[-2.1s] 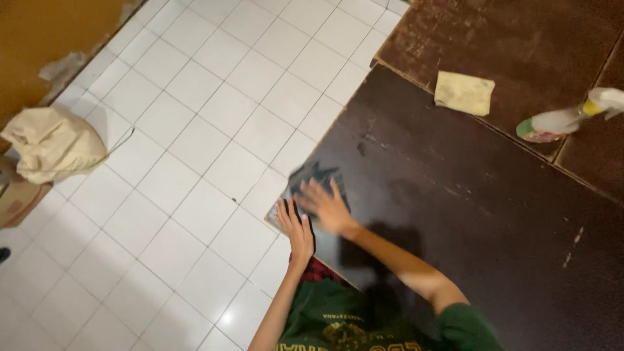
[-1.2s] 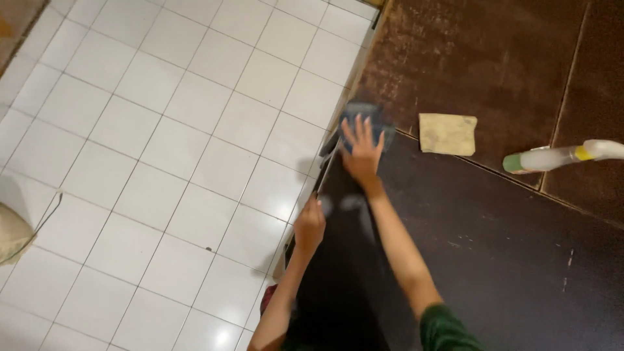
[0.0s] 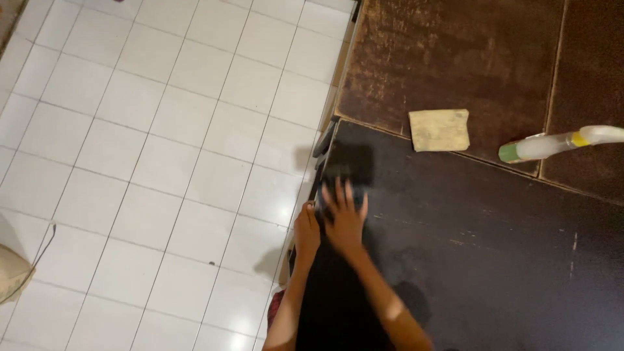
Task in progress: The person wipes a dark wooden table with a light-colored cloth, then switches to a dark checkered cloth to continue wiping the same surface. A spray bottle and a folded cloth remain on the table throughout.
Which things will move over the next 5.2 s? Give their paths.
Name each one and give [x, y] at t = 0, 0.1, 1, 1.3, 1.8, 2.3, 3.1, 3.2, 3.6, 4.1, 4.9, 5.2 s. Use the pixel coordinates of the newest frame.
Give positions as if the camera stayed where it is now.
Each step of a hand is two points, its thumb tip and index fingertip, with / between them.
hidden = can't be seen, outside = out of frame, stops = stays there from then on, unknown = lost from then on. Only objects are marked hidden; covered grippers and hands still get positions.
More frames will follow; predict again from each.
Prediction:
dark checkered cloth: [343, 198] [344, 215] [351, 140] [355, 184] [362, 236] [376, 207] [441, 157] [399, 144] [448, 158] [469, 185] [397, 257] [482, 191]
left hand: [309, 206]/[315, 203] [309, 205]/[315, 202] [313, 204]/[313, 201] [312, 204]/[313, 201] [312, 203]/[313, 201] [321, 212]/[319, 198] [372, 198]/[364, 185] [372, 198]/[363, 185] [372, 199]/[365, 186] [371, 201]/[363, 188] [385, 228]/[387, 216] [395, 230]/[393, 217]
right hand: [326, 213]/[323, 182] [326, 232]/[322, 205] [327, 165]/[333, 137] [339, 206]/[337, 177] [341, 257]/[340, 229] [357, 224]/[358, 195] [403, 159]/[423, 145] [377, 156]/[394, 139] [412, 157]/[429, 141] [431, 186]/[447, 170] [383, 284]/[378, 264] [446, 202]/[455, 182]

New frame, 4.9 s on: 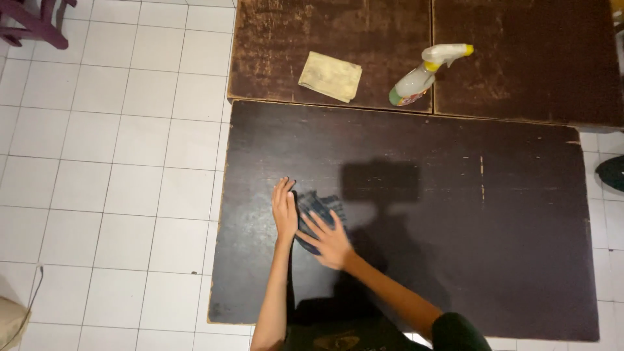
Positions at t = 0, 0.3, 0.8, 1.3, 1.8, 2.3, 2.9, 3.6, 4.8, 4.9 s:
dark checkered cloth: [319, 218] [380, 138] [387, 153] [349, 190] [338, 235] [334, 193] [331, 211] [348, 217] [373, 137] [387, 129]
left hand: [289, 190]/[294, 180] [299, 190]/[299, 179] stops
right hand: [310, 246]/[300, 227] [352, 157]/[353, 135] [360, 173]/[361, 151] [345, 218]/[334, 197] [336, 265]/[321, 242] [319, 219]/[312, 195] [320, 233]/[307, 213] [352, 249]/[335, 229] [360, 165]/[355, 145] [366, 145]/[361, 127]

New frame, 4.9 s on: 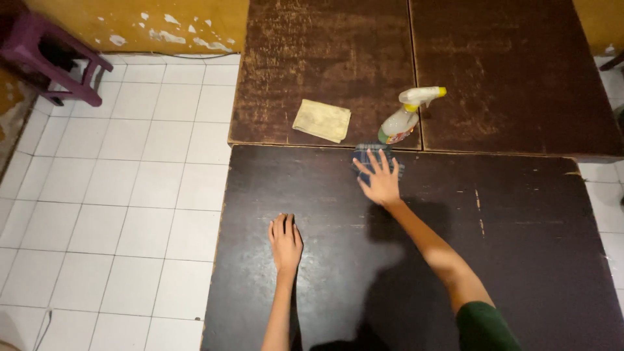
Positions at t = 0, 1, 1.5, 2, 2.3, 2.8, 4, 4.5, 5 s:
dark checkered cloth: [375, 164] [340, 195] [337, 225] [336, 239] [384, 182] [428, 195] [361, 239] [335, 214] [316, 215]
left hand: [294, 224]/[293, 215] [293, 225]/[292, 217] [294, 224]/[292, 216] [294, 224]/[292, 216] [293, 225]/[291, 216] [357, 257]/[353, 240] [288, 272]/[295, 261] [265, 285]/[268, 273] [258, 321]/[259, 311]
right hand: [356, 180]/[350, 163] [349, 222]/[334, 208] [358, 255]/[329, 239] [350, 270]/[332, 252] [374, 208]/[365, 188] [406, 215]/[403, 193] [356, 267]/[342, 245] [327, 244]/[312, 221] [301, 240]/[291, 220]

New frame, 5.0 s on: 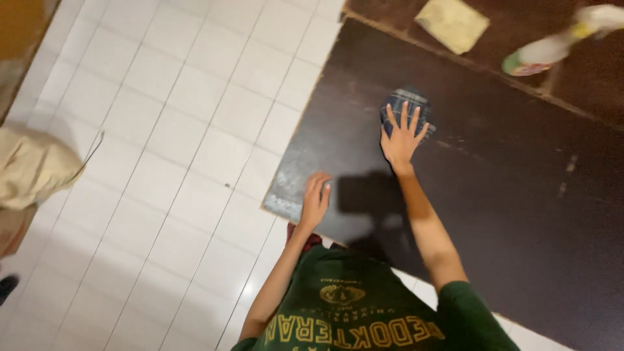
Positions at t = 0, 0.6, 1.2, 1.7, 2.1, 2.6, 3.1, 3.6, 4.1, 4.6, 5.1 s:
dark checkered cloth: [407, 114] [279, 197] [292, 200] [280, 197] [295, 202] [329, 218] [356, 220] [343, 212] [434, 234] [464, 254] [459, 269]
left hand: [327, 184]/[329, 176] [240, 211]/[243, 194] [249, 206]/[244, 191] [232, 207]/[233, 193] [247, 207]/[241, 190] [282, 203]/[266, 185] [338, 206]/[331, 185] [372, 206]/[371, 190] [402, 215]/[405, 200] [410, 217]/[407, 204] [430, 229]/[426, 209]
right hand: [379, 135]/[380, 110] [291, 227]/[262, 214] [311, 228]/[276, 221] [293, 221]/[263, 215] [311, 229]/[276, 220] [336, 247]/[308, 232] [362, 256]/[341, 234] [356, 247]/[341, 224] [416, 260]/[413, 241] [452, 276]/[444, 260] [449, 295]/[443, 276]

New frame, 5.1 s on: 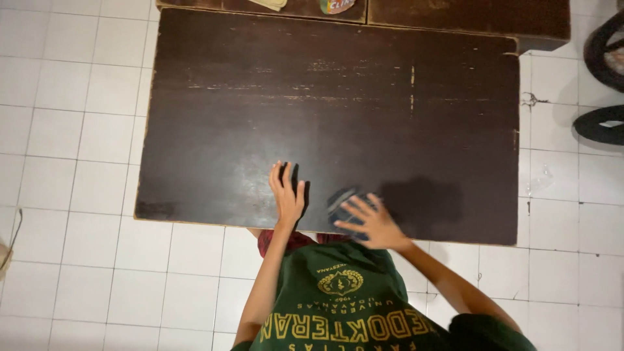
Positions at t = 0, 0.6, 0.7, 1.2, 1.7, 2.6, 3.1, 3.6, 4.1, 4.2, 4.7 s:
dark checkered cloth: [349, 211] [386, 203] [414, 187] [409, 203] [405, 198] [413, 179] [480, 193] [468, 206] [414, 199] [427, 189] [413, 203]
left hand: [302, 181]/[291, 164] [341, 174]/[335, 154] [342, 173]/[335, 154] [354, 177]/[350, 162] [369, 182]/[370, 165] [370, 189]/[377, 179] [381, 189]/[381, 176] [382, 181]/[380, 171] [364, 176]/[373, 167] stops
right hand: [350, 238]/[334, 223] [374, 225]/[368, 203] [395, 201]/[392, 183] [389, 224]/[390, 198] [389, 218]/[391, 191] [388, 189]/[399, 166] [450, 189]/[467, 174] [440, 217]/[448, 195] [403, 235]/[395, 201] [404, 211]/[406, 184] [389, 227]/[395, 197]

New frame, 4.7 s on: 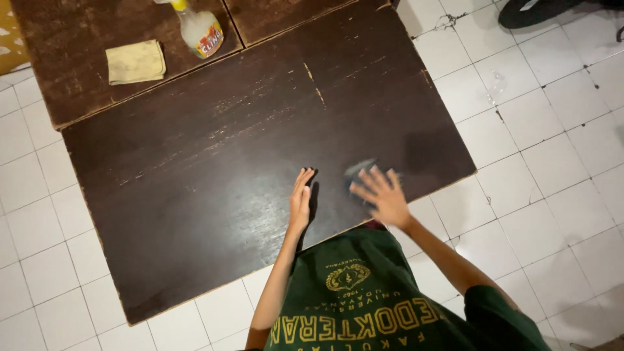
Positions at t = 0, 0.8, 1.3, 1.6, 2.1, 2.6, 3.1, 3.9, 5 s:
dark checkered cloth: [367, 181] [429, 132] [450, 141] [429, 104] [429, 84] [432, 93] outside outside [379, 24]
left hand: [306, 184]/[313, 171] [336, 191]/[334, 174] [373, 178]/[371, 159] [393, 150]/[388, 131] [388, 136]/[390, 121] [385, 131]/[383, 121] [376, 83]/[372, 68] [370, 81]/[372, 72] [335, 77]/[329, 69]
right hand: [359, 213]/[348, 185] [403, 145]/[406, 124] [423, 154]/[425, 133] [403, 119]/[404, 96] [412, 104]/[410, 81] [418, 114]/[416, 91] [367, 12]/outside [358, 17]/outside [375, 59]/[357, 34]

